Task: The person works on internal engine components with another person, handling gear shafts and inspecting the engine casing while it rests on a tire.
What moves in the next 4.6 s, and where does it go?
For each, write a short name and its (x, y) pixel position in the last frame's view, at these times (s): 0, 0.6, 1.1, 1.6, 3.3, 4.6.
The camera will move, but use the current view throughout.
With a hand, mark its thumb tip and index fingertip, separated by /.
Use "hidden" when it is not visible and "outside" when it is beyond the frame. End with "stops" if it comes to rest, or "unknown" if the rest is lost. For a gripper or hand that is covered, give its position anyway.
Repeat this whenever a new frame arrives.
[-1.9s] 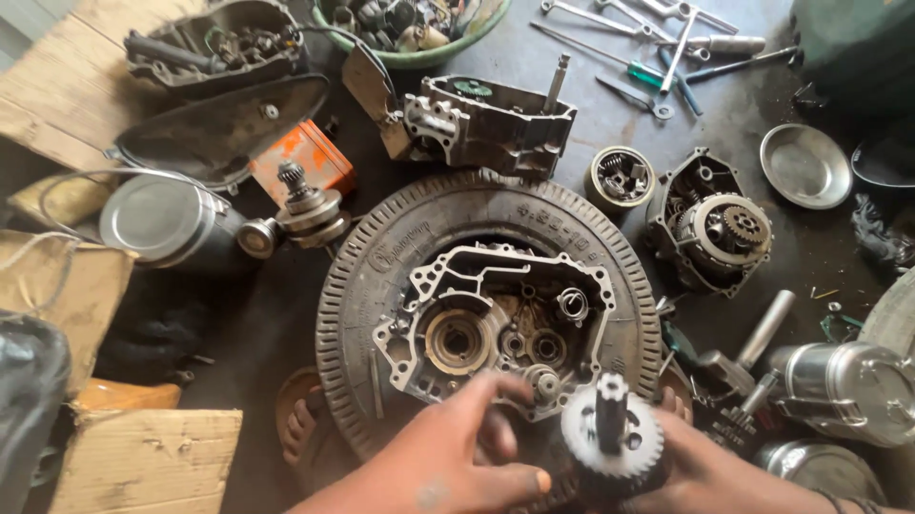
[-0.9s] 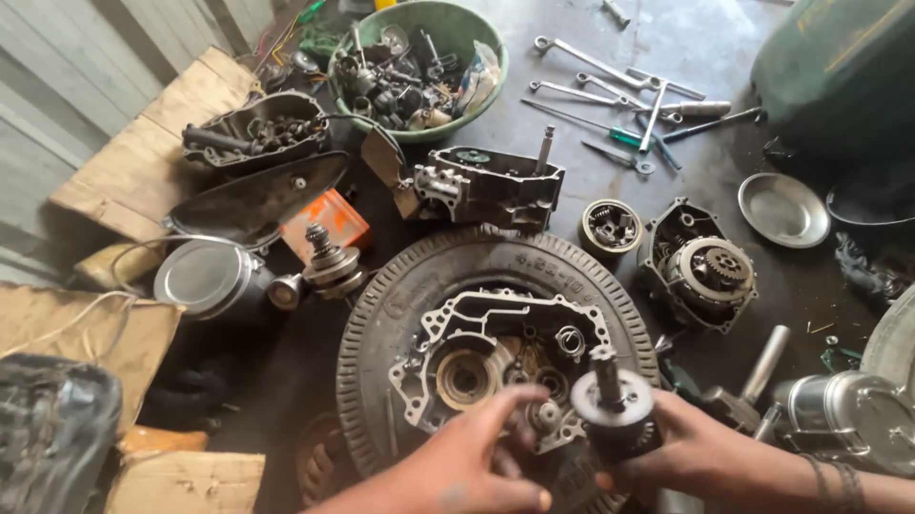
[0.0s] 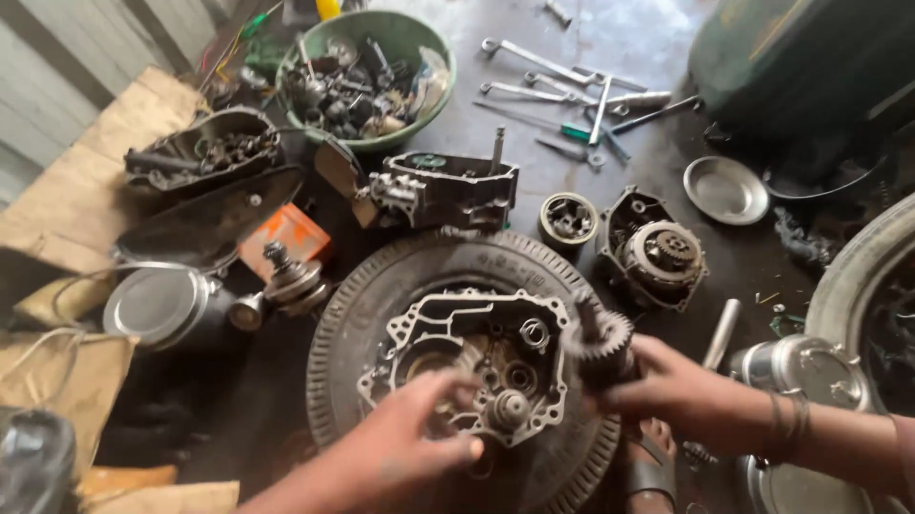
transmission gear shaft: (600, 347) (562, 456) (563, 463) (556, 440) (565, 381) (577, 365)
left hand: (474, 473)/(488, 396) (534, 497)/(566, 394) outside/(514, 471) (480, 483)/(477, 421) unknown
right hand: (600, 400)/(587, 369) (584, 509)/(544, 438) (589, 494)/(543, 429) (598, 477)/(585, 417) (625, 384)/(566, 337) (612, 374)/(577, 312)

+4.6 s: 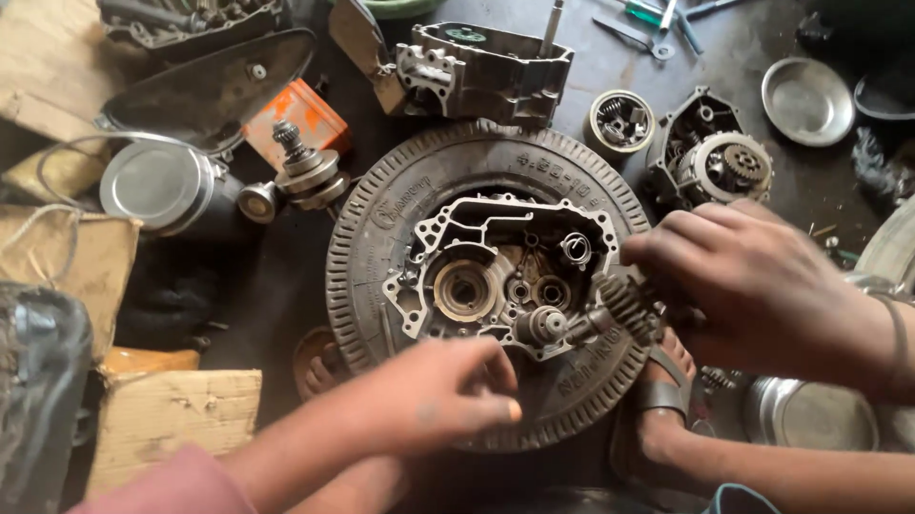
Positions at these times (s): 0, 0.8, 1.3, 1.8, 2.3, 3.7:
transmission gear shaft: (623, 310) (653, 297) (645, 249) (658, 226) (614, 290) (595, 354)
left hand: (504, 414)/(498, 389) (565, 453)/(597, 342) (558, 505)/(558, 490) (542, 493)/(537, 478) (513, 392)/(512, 312) (564, 343)/(553, 257)
right hand: (660, 322)/(633, 252) (682, 354)/(623, 286) (646, 310)/(619, 223) (662, 289)/(635, 217) (636, 351)/(592, 280) (593, 387)/(576, 323)

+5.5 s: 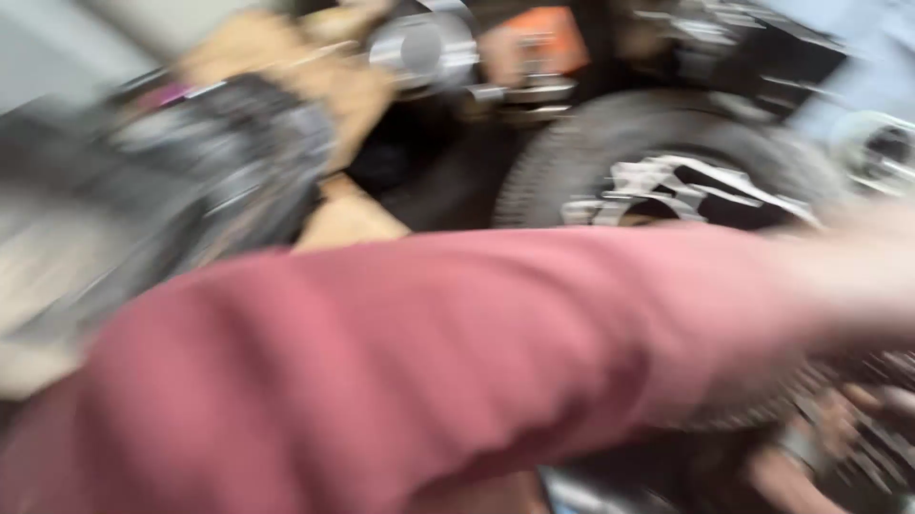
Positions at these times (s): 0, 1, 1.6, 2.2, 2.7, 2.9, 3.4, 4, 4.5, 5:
transmission gear shaft: hidden outside (896, 421) (848, 399) (794, 369) (797, 360) (776, 352) (787, 358) (794, 364) (796, 352)
left hand: outside outside/(870, 408) outside outside/(715, 501) (703, 490)/(721, 472) (706, 364)/(709, 356) (738, 339)/(725, 324) (718, 338)/(704, 326) (717, 330)/(695, 327) (746, 349)/(725, 340)
right hand: (861, 428)/(848, 394) outside/(869, 435) (892, 457)/(898, 399) (894, 460)/(888, 385) (843, 411)/(824, 345) (846, 398)/(824, 340) (813, 389)/(789, 349) (831, 395)/(828, 382) (854, 406)/(846, 394) (826, 380)/(828, 363)

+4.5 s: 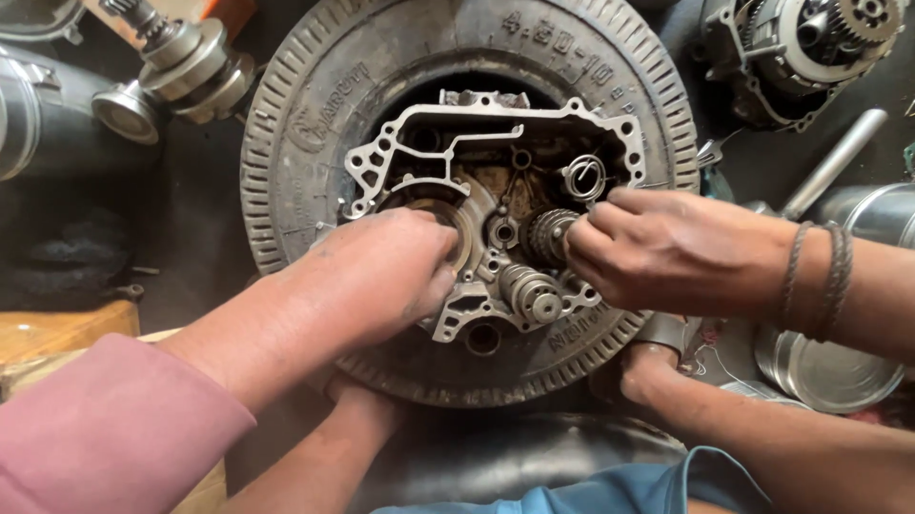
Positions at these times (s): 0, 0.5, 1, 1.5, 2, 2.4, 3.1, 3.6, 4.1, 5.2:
left hand: (449, 271)/(435, 270) (485, 277)/(472, 264) (497, 277)/(482, 263) (485, 273)/(467, 256) (464, 268)/(460, 229) (465, 272)/(459, 238) (500, 270)/(493, 237) (498, 264)/(499, 238) (493, 265)/(499, 238) (481, 256)/(525, 235)
right hand: (617, 255)/(606, 247) (572, 263)/(573, 233) (590, 250)/(613, 233) (612, 263)/(557, 229) (638, 245)/(610, 228) (618, 244)/(628, 229) (606, 244)/(589, 213) (608, 268)/(562, 203) (615, 265)/(570, 226) (565, 236)/(621, 233)

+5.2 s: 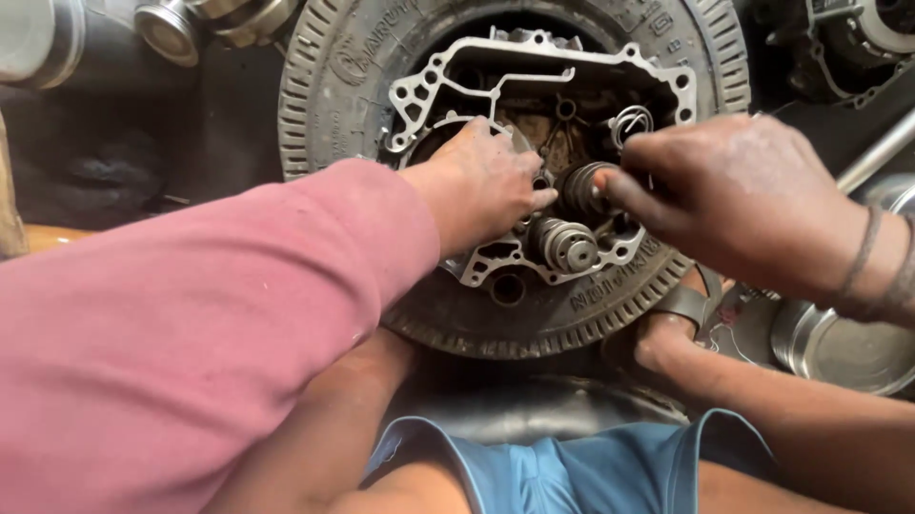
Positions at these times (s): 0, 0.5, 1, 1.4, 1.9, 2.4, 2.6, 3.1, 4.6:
transmission gear shaft: (589, 188) (587, 182) (585, 180) (576, 182) (574, 180) (574, 187) (573, 186) (566, 188) (595, 183)
left hand: (507, 208)/(553, 192) (485, 198)/(546, 178) (472, 213)/(551, 179) (493, 203)/(553, 167) (507, 175)/(541, 169) (474, 195)/(530, 178) (475, 197)/(525, 176) (470, 197)/(493, 179) (435, 193)/(433, 192)
right hand: (604, 185)/(660, 190) (626, 201)/(674, 207) (670, 217)/(618, 174) (635, 195)/(627, 177) (614, 199)/(625, 182) (627, 213)/(629, 206) (615, 213)/(632, 205) (639, 201)/(592, 172) (645, 217)/(600, 136)

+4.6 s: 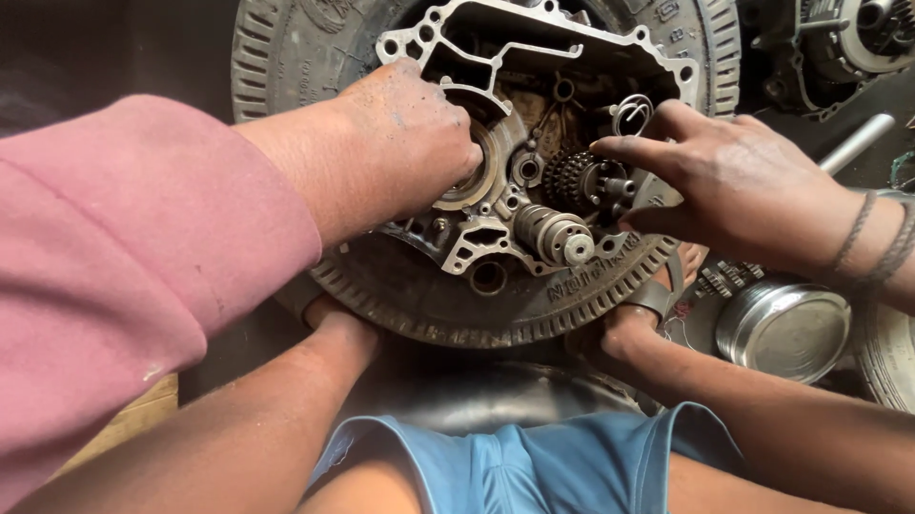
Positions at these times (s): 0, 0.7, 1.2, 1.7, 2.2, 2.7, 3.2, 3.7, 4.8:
transmission gear shaft: (586, 184) (581, 182) (581, 190) (581, 190) (581, 190) (581, 190) (566, 192) (579, 196) (591, 198)
left hand: (419, 175)/(416, 174) (420, 172)/(420, 175) (422, 169)/(410, 174) (439, 129)/(430, 125) (452, 118)/(452, 114) (364, 206)/(425, 166) (389, 206)/(426, 183) (397, 197)/(403, 186) (427, 266)/(413, 238)
right hand: (633, 226)/(597, 135) (658, 217)/(611, 184) (594, 224)/(588, 130) (594, 211)/(562, 99) (596, 177)/(559, 128) (836, 188)/(832, 167) (618, 246)/(596, 189) (657, 243)/(648, 227) (696, 275)/(671, 256)

